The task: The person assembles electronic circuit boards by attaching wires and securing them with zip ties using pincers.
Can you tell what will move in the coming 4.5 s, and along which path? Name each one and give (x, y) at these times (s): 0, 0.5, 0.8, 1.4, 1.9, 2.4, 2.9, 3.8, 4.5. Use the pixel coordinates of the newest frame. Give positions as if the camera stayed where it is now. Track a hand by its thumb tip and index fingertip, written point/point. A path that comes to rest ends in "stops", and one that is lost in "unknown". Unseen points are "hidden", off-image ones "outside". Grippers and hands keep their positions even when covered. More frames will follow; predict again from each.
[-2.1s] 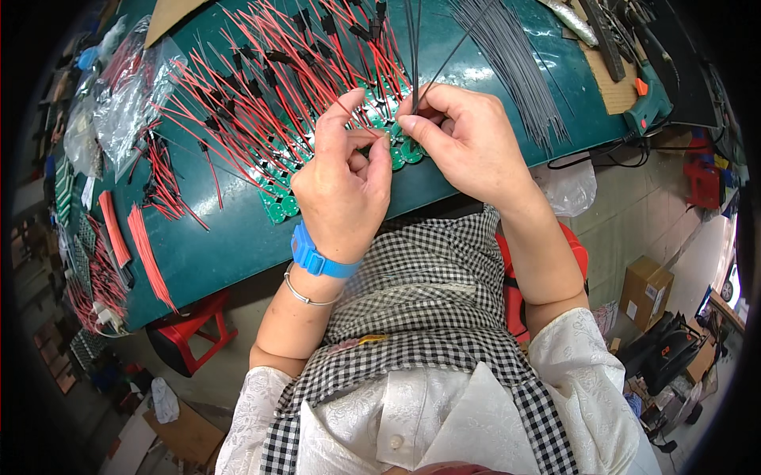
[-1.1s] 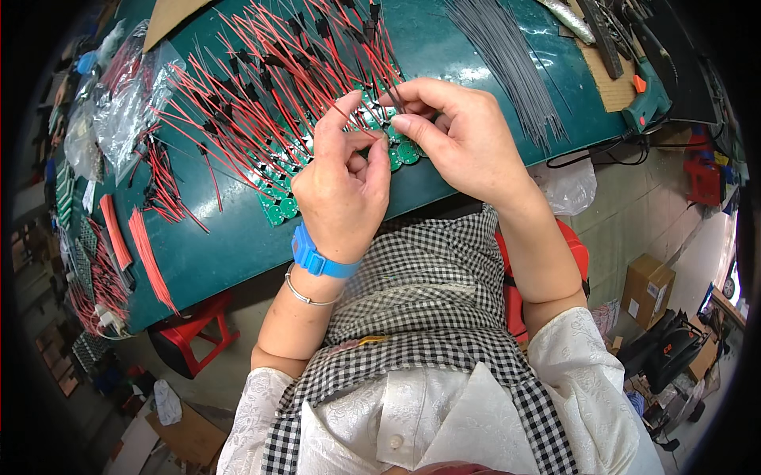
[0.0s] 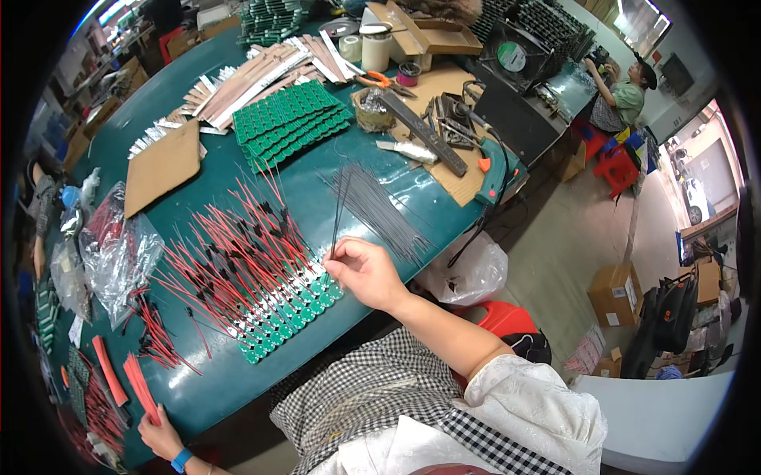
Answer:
bunch of thin gray wires: (339, 214) (354, 210) (350, 206) (367, 215) (366, 228) (346, 224) (341, 225) (337, 230) (350, 234)
small bunch of red wires: hidden hidden hidden (182, 382) (215, 352) (248, 282) (266, 282) (269, 289) (272, 294)
left hand: (154, 406)/(145, 412) (149, 406)/(149, 413) (146, 408)/(146, 415) (197, 377)/(195, 377) (256, 352)/(254, 346) (303, 298)/(301, 293) (316, 289)/(312, 285) stops
right hand: (327, 264)/(330, 267) (346, 253)/(346, 251) (347, 253)/(349, 251) (360, 251)/(364, 251) (352, 268)/(353, 269) (335, 273)/(337, 270) (335, 270)/(336, 266) (333, 271)/(335, 266) (344, 257)/(344, 257)

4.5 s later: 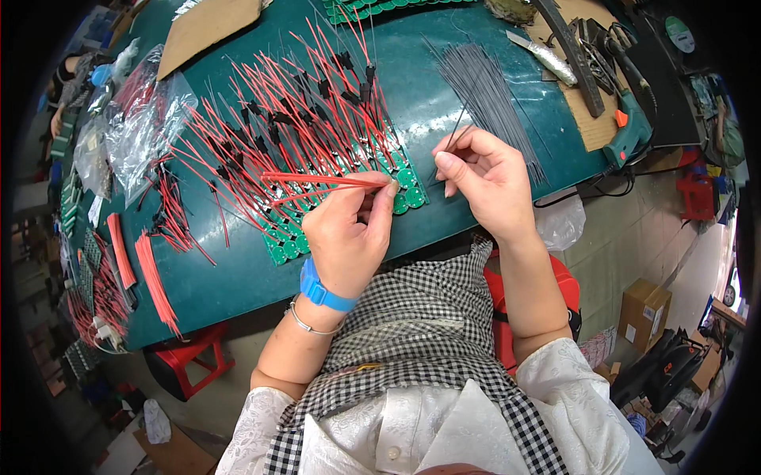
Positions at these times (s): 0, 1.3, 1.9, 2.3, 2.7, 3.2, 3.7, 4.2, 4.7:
bunch of thin gray wires: (455, 128) (462, 121) (459, 123) (417, 131) (448, 128) (440, 120) (345, 167) (265, 217) (247, 198)
small bunch of red wires: (326, 180) (344, 170) (345, 153) (341, 152) (345, 151) (370, 115) (256, 187) (225, 240) (237, 243)
left hand: (392, 186)/(386, 179) (398, 181)/(399, 173) (401, 174)/(400, 166) (405, 175)/(402, 168) (406, 180)/(403, 175) (408, 176)/(403, 150) (296, 212)/(288, 195) (274, 251)/(271, 244) (289, 248)/(288, 243)
right hand: (438, 156)/(438, 156) (432, 157)/(431, 150) (433, 157)/(431, 151) (417, 166)/(406, 123) (436, 157)/(427, 116) (429, 157)/(419, 138) (443, 149)/(431, 138) (312, 231)/(313, 230) (300, 229)/(305, 227)

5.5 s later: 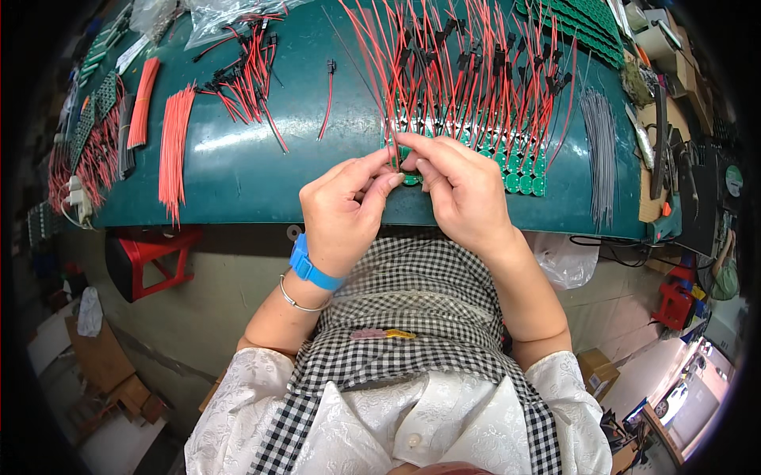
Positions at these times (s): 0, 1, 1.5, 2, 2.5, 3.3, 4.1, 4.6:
red-black lead with black connector: (329, 99) (326, 98) (375, 130) (440, 179) (434, 166) (425, 154) (367, 113) (367, 113)
red-black lead with black connector: hidden hidden hidden (266, 129) (274, 129) (301, 129) (426, 170) (476, 171)
left hand: (391, 173)/(391, 152) (327, 128)/(313, 126) (332, 174)/(330, 179) (370, 199)/(365, 191) (278, 130)/(264, 128) (293, 138)/(283, 133) (393, 204)/(386, 189) (250, 52)/(231, 53)
right hand: (419, 163)/(410, 144) (432, 168)/(430, 161) (407, 205)/(398, 186) (409, 191)/(407, 182) (420, 166)/(422, 162) (417, 163)/(420, 157) (417, 182)/(418, 168) (459, 172)/(460, 168)

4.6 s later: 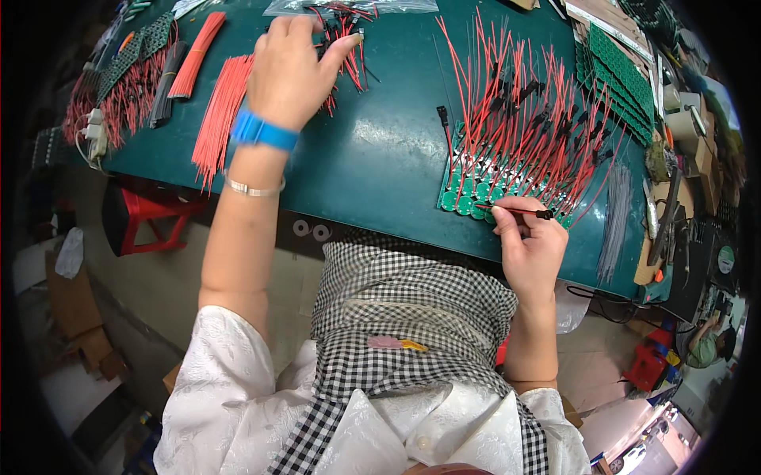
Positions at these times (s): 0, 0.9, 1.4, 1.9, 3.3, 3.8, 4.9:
red-black lead with black connector: (518, 211) (505, 195) (499, 188) (503, 191) (491, 158) hidden hidden
red-black lead with black connector: hidden hidden (360, 88) (350, 117) (450, 160) (549, 216) (521, 196)
left hand: (342, 38)/(322, 31) (360, 94)/(340, 92) (338, 94)/(319, 98) (320, 131)/(309, 146) (408, 181)/(423, 184) (427, 171)/(420, 165) (337, 75)/(332, 81)
right hand: (501, 207)/(502, 204) (484, 192)/(485, 193) (482, 185)/(485, 192) (481, 187)/(486, 194) (477, 179)/(492, 172) (508, 215)/(510, 211) (494, 194)/(495, 194)

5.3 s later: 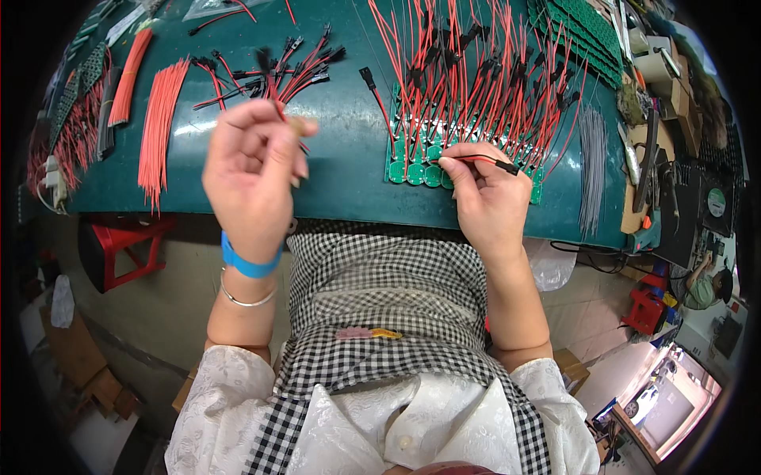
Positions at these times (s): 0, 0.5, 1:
red-black lead with black connector: (479, 158) (443, 137) hidden
red-black lead with black connector: (275, 95) (326, 141) (407, 186)
left hand: (285, 120)/(279, 108) (337, 163)/(334, 153) (401, 214)/(400, 203)
right hand: (449, 159)/(451, 159) (430, 149)/(444, 153) (423, 184)/(428, 175)

